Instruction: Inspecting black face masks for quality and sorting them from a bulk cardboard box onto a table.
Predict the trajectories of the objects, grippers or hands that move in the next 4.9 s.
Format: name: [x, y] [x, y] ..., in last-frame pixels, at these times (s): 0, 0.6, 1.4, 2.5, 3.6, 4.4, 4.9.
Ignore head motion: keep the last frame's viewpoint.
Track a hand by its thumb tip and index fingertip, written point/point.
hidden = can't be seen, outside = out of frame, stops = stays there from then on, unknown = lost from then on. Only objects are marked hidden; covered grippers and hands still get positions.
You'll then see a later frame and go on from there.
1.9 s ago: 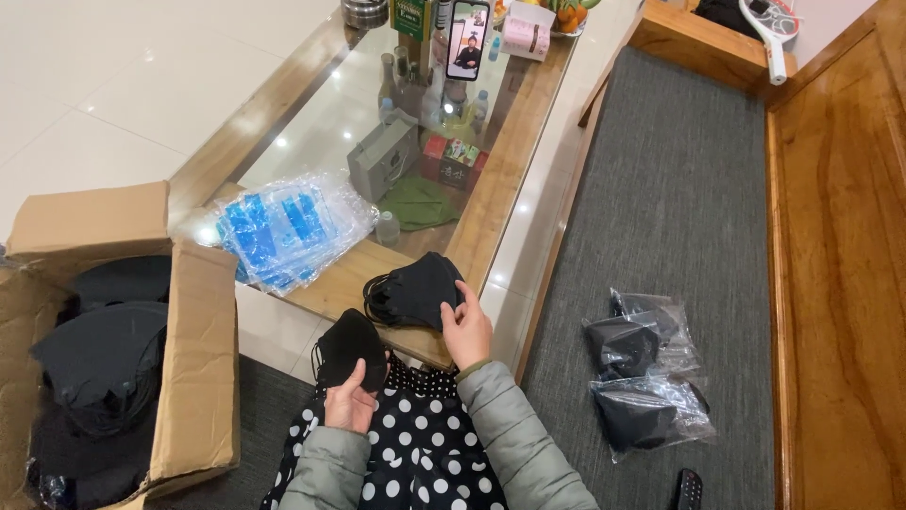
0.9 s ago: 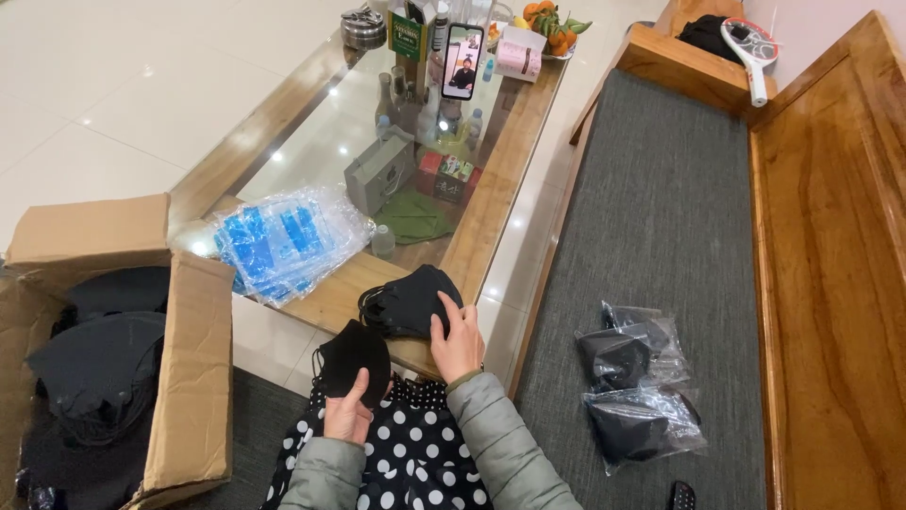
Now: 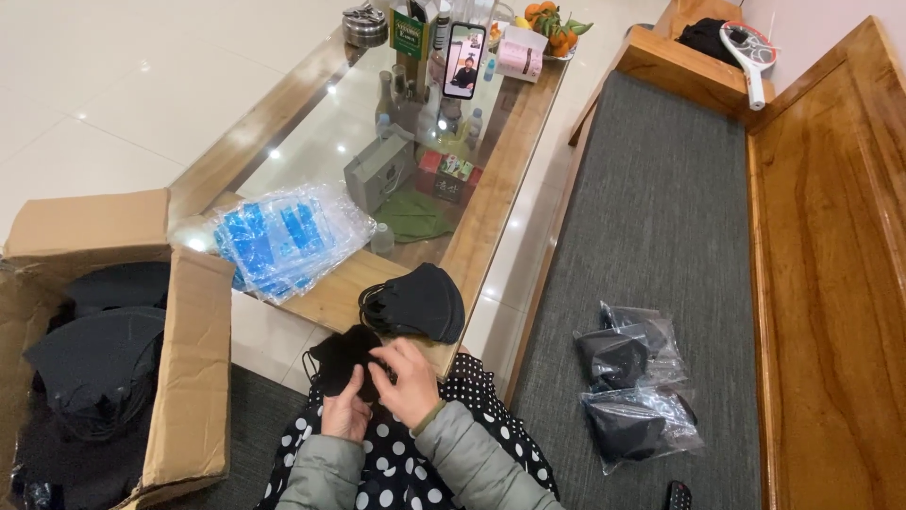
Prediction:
small bunch of black face masks: [344, 360] [345, 350] [348, 352] [360, 363] [359, 356] [319, 362] [324, 356]
black face mask: hidden [347, 363] [418, 295] [421, 299] [424, 297] hidden hidden
left hand: [360, 366]/[357, 354] [359, 370]/[364, 355] [361, 368]/[373, 361] [374, 377]/[370, 365] [381, 373]/[383, 366] [334, 376]/[299, 409] [336, 370]/[343, 373]
right hand: [372, 362]/[371, 352] [390, 350]/[376, 347] [433, 316]/[441, 289] [437, 317]/[443, 290] [388, 361]/[389, 354] [432, 310]/[440, 304] [435, 312]/[445, 291]

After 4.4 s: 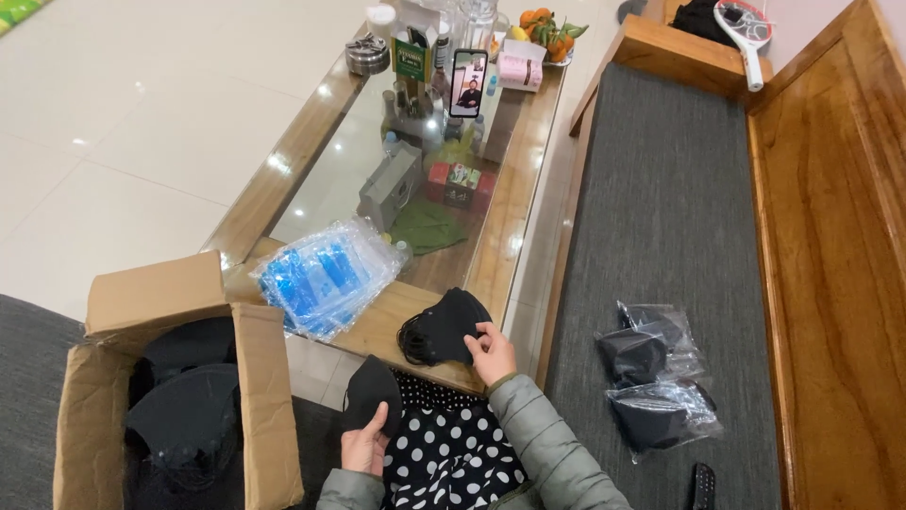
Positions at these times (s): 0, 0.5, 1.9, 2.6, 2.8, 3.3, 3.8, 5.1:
stack of black face masks: [446, 329] [446, 329] [446, 329] [448, 333] [449, 335] [457, 334] [460, 335] [435, 357]
small bunch of black face masks: [371, 394] [377, 390] [403, 386] hidden hidden hidden hidden hidden
left hand: [386, 405]/[359, 439] [390, 402]/[394, 403] [411, 395]/[421, 397] [411, 387]/[404, 375] [437, 357]/[423, 331] [448, 345]/[451, 307] [453, 348]/[456, 315] [428, 349]/[432, 333]
right hand: [468, 337]/[473, 329] [472, 340]/[478, 318] [426, 397]/[433, 401] [469, 337]/[493, 305] [462, 342]/[493, 307] [459, 351]/[472, 321] [468, 352]/[468, 322] [445, 368]/[447, 342]

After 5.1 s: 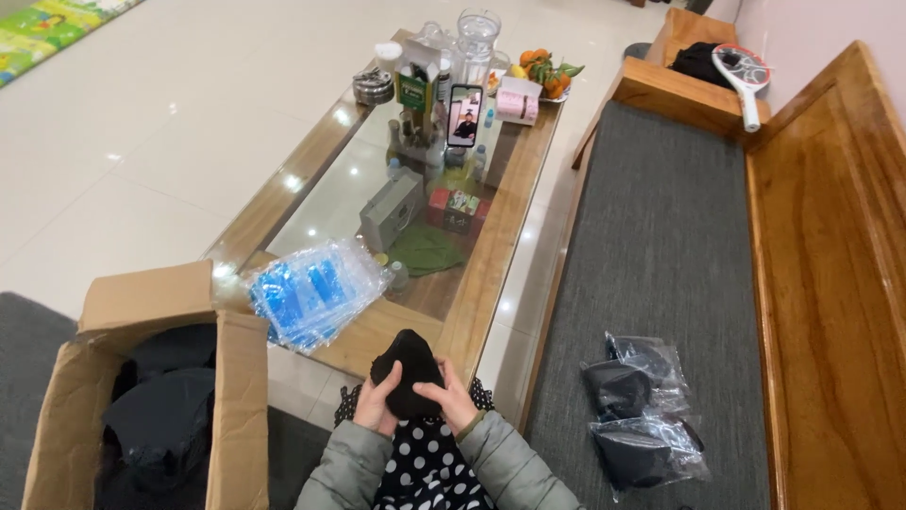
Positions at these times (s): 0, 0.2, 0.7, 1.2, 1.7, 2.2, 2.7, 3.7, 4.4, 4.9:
stack of black face masks: [409, 373] [405, 370] [429, 351] [434, 356] [463, 346] [445, 346] [436, 355] [430, 365] [419, 377] [424, 350]
clear plastic bag: hidden hidden [312, 286] [326, 288] [382, 328] [386, 329] [385, 332] [408, 343] [418, 374] [424, 348]
left hand: [397, 363]/[405, 348] [383, 356]/[411, 345] [355, 311]/[333, 285] [323, 311]/[326, 305] [370, 371]/[382, 350] [409, 346]/[400, 344] [396, 345]/[398, 343] [420, 351]/[405, 335] [411, 370]/[407, 346] [403, 367]/[389, 331]
right hand: [415, 384]/[421, 358] [413, 382]/[414, 350] [432, 356]/[439, 345] [438, 363]/[445, 353] [467, 348]/[472, 349] [443, 357]/[454, 338] [434, 359]/[441, 348] [432, 345]/[436, 354] [430, 359]/[437, 330] [425, 375]/[439, 343]

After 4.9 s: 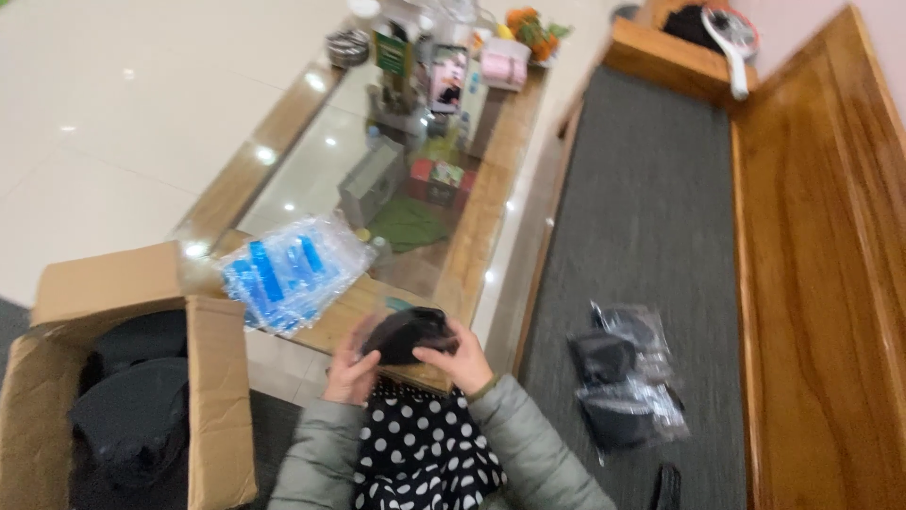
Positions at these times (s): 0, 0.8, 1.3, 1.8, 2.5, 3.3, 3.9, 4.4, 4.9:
stack of black face masks: [408, 336] [518, 317] [647, 432] [639, 428] [622, 418] stops
clear plastic bag: [408, 333] [526, 312] [651, 431] [644, 427] [628, 417] stops
thick bunch of black face masks: [130, 411] [130, 411] [130, 411] [130, 411] [87, 446] [384, 360] [410, 344] [422, 317] [382, 349]
left hand: [386, 349]/[371, 313] [393, 350]/[374, 309] [287, 368]/[282, 348] [139, 387]/[110, 371] [121, 408]/[54, 417] [405, 358]/[415, 329] [394, 370]/[420, 320] [409, 355]/[366, 321] [407, 354]/[403, 347]
right hand: [409, 357]/[423, 323] [504, 329]/[514, 311] [620, 425]/[649, 447] [619, 411]/[637, 404] [453, 385]/[447, 381] [419, 359]/[419, 322] [432, 355]/[428, 329] [433, 326]/[443, 315] [408, 355]/[429, 313]

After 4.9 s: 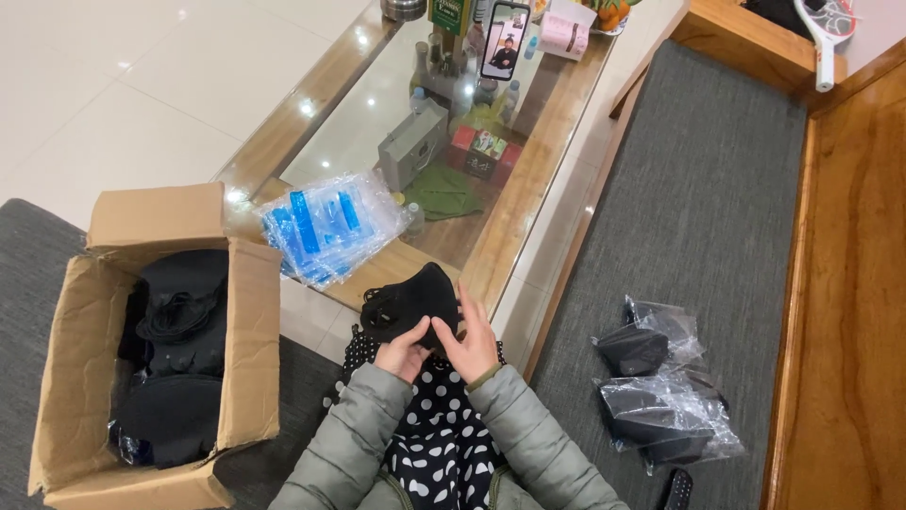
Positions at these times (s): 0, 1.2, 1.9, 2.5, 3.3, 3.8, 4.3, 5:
thick bunch of black face masks: [412, 306] [409, 309] [405, 310] [387, 318] [394, 317] [400, 316] [392, 313] [389, 316]
black face mask: hidden hidden [428, 292] [433, 288] [464, 291] stops
left hand: [432, 318]/[428, 311] [434, 321]/[423, 316] [433, 317]/[423, 315] [408, 317]/[402, 310] [411, 325]/[405, 316] [417, 325]/[409, 313] stops
right hand: [434, 318]/[459, 279] [442, 315]/[450, 286] [435, 321]/[436, 310] [450, 303]/[454, 297] [479, 308]/[487, 294] [478, 300]/[481, 289] [431, 328]/[439, 294] [428, 326]/[424, 319]

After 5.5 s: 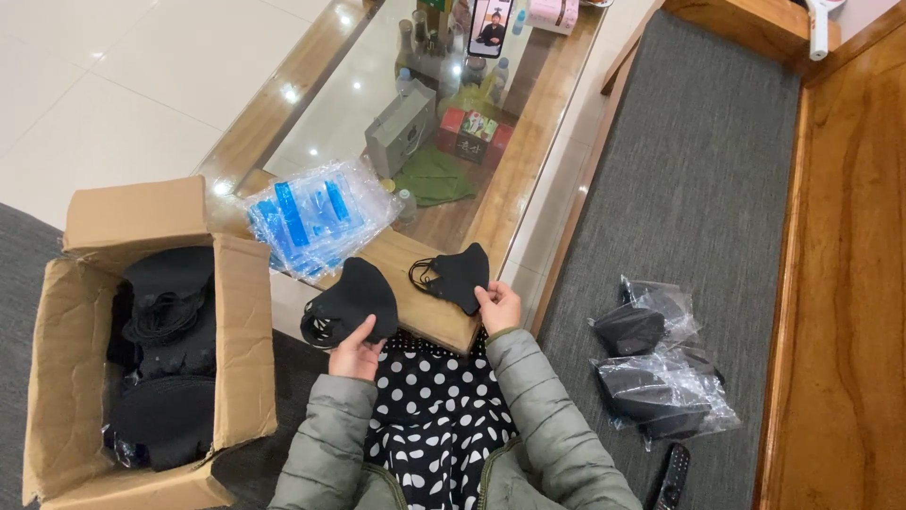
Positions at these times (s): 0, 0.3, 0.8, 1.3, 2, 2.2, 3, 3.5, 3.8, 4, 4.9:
thick bunch of black face masks: [353, 306] [366, 305] [384, 304] [394, 311] [397, 308] [399, 309] [364, 305] [369, 307] [382, 306] stops
black face mask: [457, 276] [460, 277] [459, 275] [474, 264] [474, 264] [474, 264] [474, 264] hidden hidden hidden hidden
black face mask: hidden hidden hidden hidden hidden hidden [432, 273] [458, 278] stops
left hand: [372, 313]/[363, 304] [389, 316]/[376, 301] [404, 317]/[394, 304] [420, 321]/[396, 304] [429, 323]/[399, 308] [429, 323]/[403, 307] [386, 322]/[375, 305] [390, 326]/[376, 304] [399, 324]/[389, 302] [402, 324]/[389, 301] [411, 331]/[402, 311]
right hand: [478, 288]/[482, 288] [476, 291]/[498, 270] [472, 294]/[479, 275] [425, 282]/[427, 261] [427, 290]/[433, 262] [425, 290]/[427, 265] [452, 286]/[450, 289] [477, 290]/[488, 282] [476, 291]/[487, 279] [476, 291]/[488, 278] [420, 324]/[419, 315]

